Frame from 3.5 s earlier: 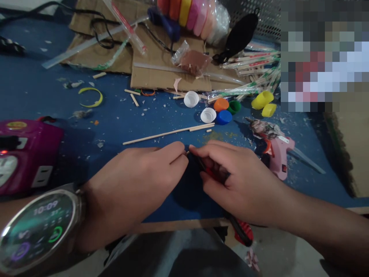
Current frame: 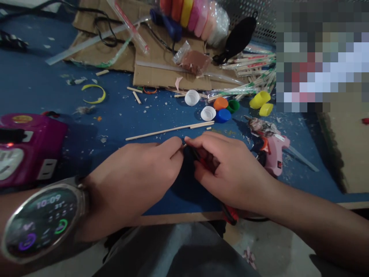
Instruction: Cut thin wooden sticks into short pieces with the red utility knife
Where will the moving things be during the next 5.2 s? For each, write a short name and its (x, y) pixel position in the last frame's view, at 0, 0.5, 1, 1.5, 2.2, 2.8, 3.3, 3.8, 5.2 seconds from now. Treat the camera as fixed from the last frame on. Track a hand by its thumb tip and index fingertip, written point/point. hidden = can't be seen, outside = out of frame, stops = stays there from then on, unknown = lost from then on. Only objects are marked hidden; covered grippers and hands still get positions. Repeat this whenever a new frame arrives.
red utility knife: (206, 165) (217, 169) (216, 172) (212, 172) (217, 174) (207, 167) (216, 169) (215, 171) (220, 172)
right hand: (200, 160)/(186, 151) (210, 161)/(198, 157) (210, 168)/(193, 155) (205, 166)/(206, 173) (209, 168)/(197, 160) (201, 161)/(191, 157) (209, 160)/(195, 152) (208, 165)/(194, 156) (209, 153)/(198, 136)

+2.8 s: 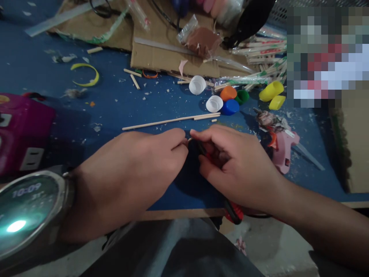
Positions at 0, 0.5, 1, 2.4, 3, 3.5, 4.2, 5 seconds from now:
red utility knife: (210, 162) (220, 164) (219, 167) (225, 167) (227, 159) (230, 153) (230, 156) (238, 154)
thin wooden stick: (189, 140) (188, 141) (188, 141) (194, 143) (190, 147) (189, 146) (188, 143) (186, 141)
left hand: (161, 158)/(174, 163) (163, 156)/(171, 163) (162, 156)/(169, 164) (171, 152)/(175, 157) (173, 152)/(167, 164) unknown
right hand: (204, 155)/(193, 151) (212, 155)/(198, 145) (211, 160)/(197, 150) (214, 147)/(202, 128) (216, 141)/(207, 118) (219, 133)/(216, 97) (221, 131)/(222, 98) (228, 127)/(233, 93)

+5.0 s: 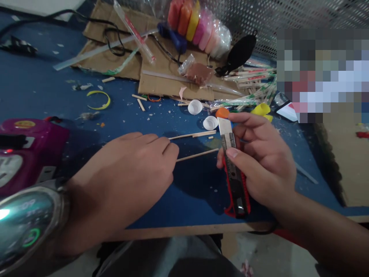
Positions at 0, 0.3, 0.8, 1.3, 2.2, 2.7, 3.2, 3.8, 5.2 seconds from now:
red utility knife: (234, 171) (247, 173) (234, 180) (227, 185) (240, 182) (257, 169) (251, 168) (247, 170) (232, 201)
thin wooden stick: (187, 158) (198, 154) (205, 129) (206, 124) (208, 132) (208, 163) (199, 158) (199, 158) (189, 164)
left hand: (163, 163)/(162, 175) (179, 160)/(175, 168) (193, 142)/(187, 167) (208, 134)/(189, 165) (200, 134)/(188, 163) (212, 152)/(198, 178) (202, 168)/(202, 159) (194, 162)/(194, 163) (180, 165)/(178, 179)
right hand: (224, 147)/(227, 119) (237, 161)/(251, 125) (226, 182)/(234, 163) (218, 200)/(215, 177) (231, 185)/(243, 140) (250, 135)/(243, 136) (236, 133)/(239, 148) (231, 135)/(236, 149) (208, 171)/(199, 159)

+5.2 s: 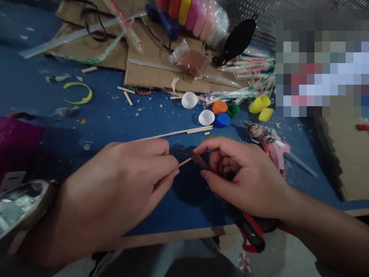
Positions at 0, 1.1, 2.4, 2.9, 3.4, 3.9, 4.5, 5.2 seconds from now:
red utility knife: (229, 204) (223, 209) (219, 208) (213, 200) (201, 185) (195, 175) (195, 173) (198, 180)
thin wooden stick: (182, 164) (186, 164) (186, 164) (201, 157) (201, 157) (201, 156) (202, 157) (201, 160)
left hand: (172, 165)/(171, 180) (172, 171)/(174, 183) (168, 175)/(175, 182) (171, 167)/(171, 180) (178, 167)/(176, 176) (177, 166)/(176, 175) (175, 168)/(176, 174) (175, 167)/(177, 177)
right hand: (204, 171)/(193, 158) (201, 178)/(190, 159) (199, 178)/(185, 166) (208, 195)/(189, 163) (211, 203)/(195, 168) (207, 194)/(190, 159) (211, 191)/(191, 156) (219, 203)/(194, 166)

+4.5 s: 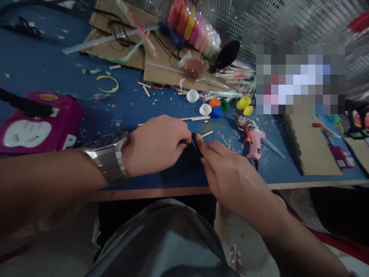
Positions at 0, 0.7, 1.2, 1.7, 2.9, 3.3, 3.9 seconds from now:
red utility knife: (198, 148) (200, 152) (199, 150) (199, 149) (197, 150) (199, 153) (202, 159)
left hand: (183, 144)/(182, 151) (182, 144)/(183, 152) (182, 144)/(184, 151) (181, 142)/(183, 150) (199, 180)/(189, 135) stops
right hand: (210, 160)/(194, 136) (216, 166)/(197, 142) (212, 164)/(193, 142) (209, 159)/(194, 139) (206, 157)/(192, 138) (208, 163)/(196, 141) (211, 169)/(199, 147)

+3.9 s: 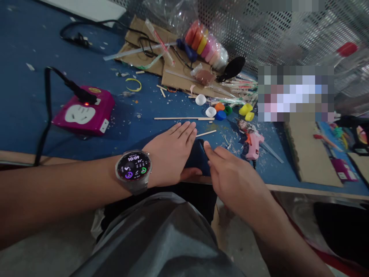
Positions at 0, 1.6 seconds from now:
red utility knife: (205, 152) (214, 147)
left hand: (200, 171)/(195, 132) (187, 144)/(186, 154)
right hand: (211, 161)/(203, 142) (209, 147)/(202, 130)

